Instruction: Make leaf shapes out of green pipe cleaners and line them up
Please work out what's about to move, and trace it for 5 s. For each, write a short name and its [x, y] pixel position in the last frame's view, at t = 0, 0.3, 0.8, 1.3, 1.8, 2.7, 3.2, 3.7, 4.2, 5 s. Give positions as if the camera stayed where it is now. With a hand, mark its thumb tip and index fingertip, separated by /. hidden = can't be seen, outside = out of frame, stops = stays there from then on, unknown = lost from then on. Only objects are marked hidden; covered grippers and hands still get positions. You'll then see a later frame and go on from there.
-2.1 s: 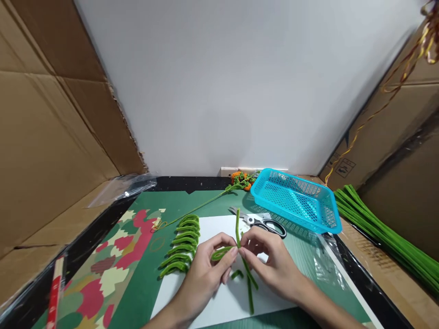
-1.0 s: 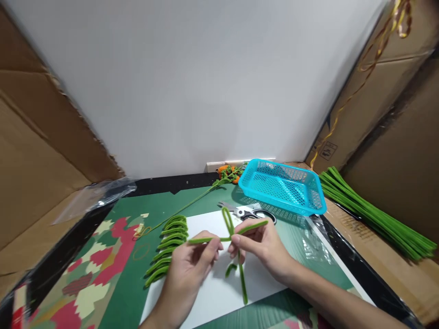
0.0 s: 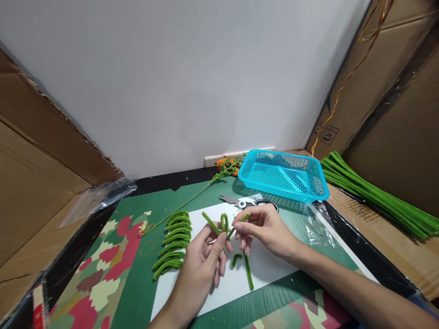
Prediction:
green pipe cleaner leaf: [225, 228] [226, 229] [221, 227] [220, 229] [220, 234] [223, 242] [224, 240] [227, 248] [228, 251] [226, 244]
left hand: [231, 232]/[228, 241] [232, 233]/[229, 240] [232, 232]/[232, 248] [230, 233]/[225, 230] [223, 231]/[225, 240] [227, 236]/[229, 252] [230, 234]/[229, 253] [237, 237]/[236, 242] [241, 244]/[241, 251] [239, 241]/[236, 247]
right hand: [236, 227]/[234, 230] [236, 227]/[233, 234] [238, 218]/[235, 223] [239, 220]/[236, 205] [234, 222]/[237, 217] [231, 236]/[226, 236] [233, 235]/[226, 227] [231, 233]/[230, 235] [235, 235]/[234, 241] [241, 240]/[231, 244]

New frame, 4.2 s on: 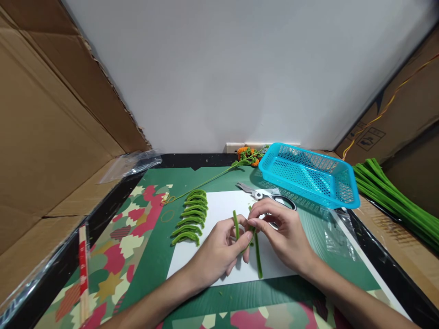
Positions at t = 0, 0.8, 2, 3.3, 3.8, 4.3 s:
green pipe cleaner leaf: [241, 233] [239, 227] [235, 227] [239, 221] [235, 220] [233, 222]
left hand: [255, 230]/[253, 236] [253, 226]/[249, 231] [249, 225]/[247, 226] [249, 221]/[245, 230] [249, 220]/[246, 228] [250, 222]/[243, 236]
right hand: [251, 220]/[249, 225] [254, 226]/[243, 227] [257, 224]/[247, 225] [248, 215]/[253, 215] [254, 215]/[249, 212] [257, 226]/[248, 230]

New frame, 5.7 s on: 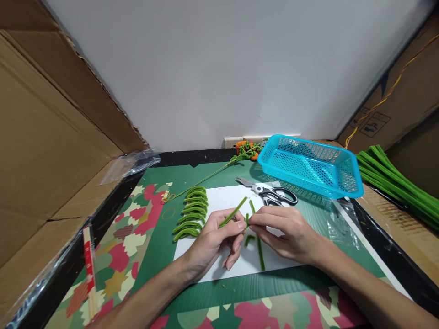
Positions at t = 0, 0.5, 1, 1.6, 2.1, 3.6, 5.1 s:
green pipe cleaner leaf: [235, 218] [239, 219] [237, 219] [235, 219] [233, 220] [233, 227] [235, 229]
left hand: [248, 220]/[240, 232] [253, 225]/[246, 236] [252, 217]/[246, 231] [248, 214]/[245, 225] [249, 215]/[244, 228] [248, 223]/[250, 230] [253, 225]/[250, 234]
right hand: [255, 226]/[246, 230] [260, 218]/[252, 221] [257, 215]/[255, 215] [253, 225]/[252, 232] [251, 227]/[245, 210] [253, 220]/[256, 235] [256, 228]/[263, 242]

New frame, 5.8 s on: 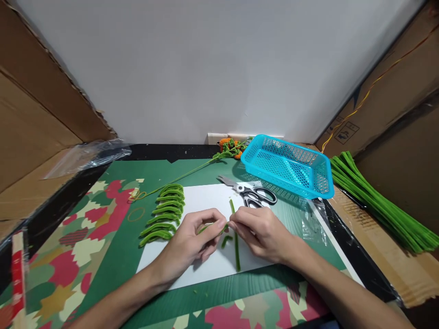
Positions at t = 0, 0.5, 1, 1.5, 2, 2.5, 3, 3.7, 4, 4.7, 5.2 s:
green pipe cleaner leaf: [209, 228] [223, 226] [211, 229] [210, 233] [207, 232] [213, 237] [206, 232] [225, 218] [229, 222] [228, 221] [225, 219]
left hand: [228, 218]/[225, 237] [215, 233]/[227, 234] [229, 226]/[221, 237] [223, 226]/[222, 237] [225, 228]/[221, 239] [227, 219]/[222, 238] [229, 221]/[222, 229] [232, 224]/[230, 232] [235, 228]/[231, 238] [234, 229]/[225, 240] [232, 224]/[226, 238]
right hand: [234, 226]/[235, 236] [222, 215]/[238, 232] [230, 230]/[233, 241] [230, 226]/[229, 236] [230, 226]/[231, 237] [232, 224]/[227, 231] [228, 222]/[230, 234] [226, 215]/[223, 217] [233, 211]/[224, 214] [226, 218]/[219, 207] [229, 216]/[220, 208]

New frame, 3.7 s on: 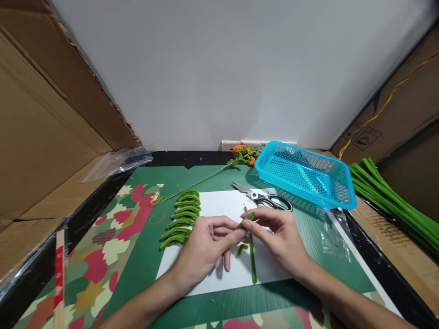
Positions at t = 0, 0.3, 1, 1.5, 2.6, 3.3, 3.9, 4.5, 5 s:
green pipe cleaner leaf: [243, 223] [246, 227] [245, 227] [243, 224] [244, 227] [246, 224] [246, 232] [245, 223] [244, 227]
left hand: [250, 230]/[247, 238] [253, 234]/[247, 244] [251, 235]/[243, 246] [250, 230]/[243, 244] [250, 233]/[230, 249] [250, 233]/[235, 250] [247, 233]/[244, 249] [245, 232]/[238, 261] [246, 233]/[238, 260]
right hand: [244, 221]/[240, 222] [250, 216]/[241, 219] [244, 224]/[236, 212] [247, 221]/[238, 213] [252, 220]/[240, 211] [242, 226]/[237, 220] [249, 231]/[234, 227] [256, 217]/[240, 208] [251, 217]/[237, 223]

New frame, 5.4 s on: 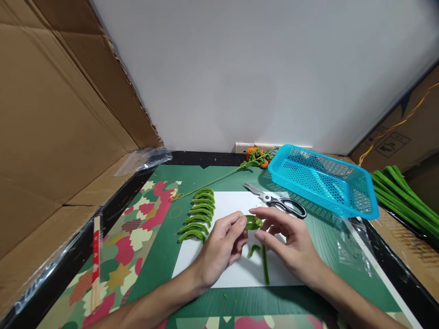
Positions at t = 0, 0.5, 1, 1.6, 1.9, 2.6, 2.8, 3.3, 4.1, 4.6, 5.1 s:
green pipe cleaner leaf: [252, 222] [261, 221] [260, 215] [254, 222] [254, 223] [253, 216] [253, 217] [245, 219] [253, 219] [252, 223] [245, 213]
left hand: [251, 216]/[245, 234] [250, 215]/[250, 223] [256, 222]/[256, 230] [257, 221]/[251, 227] [260, 228]/[253, 231] [255, 223]/[255, 226] [257, 224]/[255, 229] [254, 221]/[250, 227] [249, 214]/[253, 220] [258, 225]/[254, 231] [246, 212]/[245, 216]
right hand: [256, 232]/[249, 215] [259, 227]/[259, 232] [256, 229]/[254, 225] [256, 224]/[254, 225] [257, 226]/[256, 228] [260, 231]/[254, 228] [262, 229]/[256, 225] [263, 229]/[250, 213] [265, 220]/[258, 217] [262, 223]/[260, 224] [258, 250]/[251, 249]

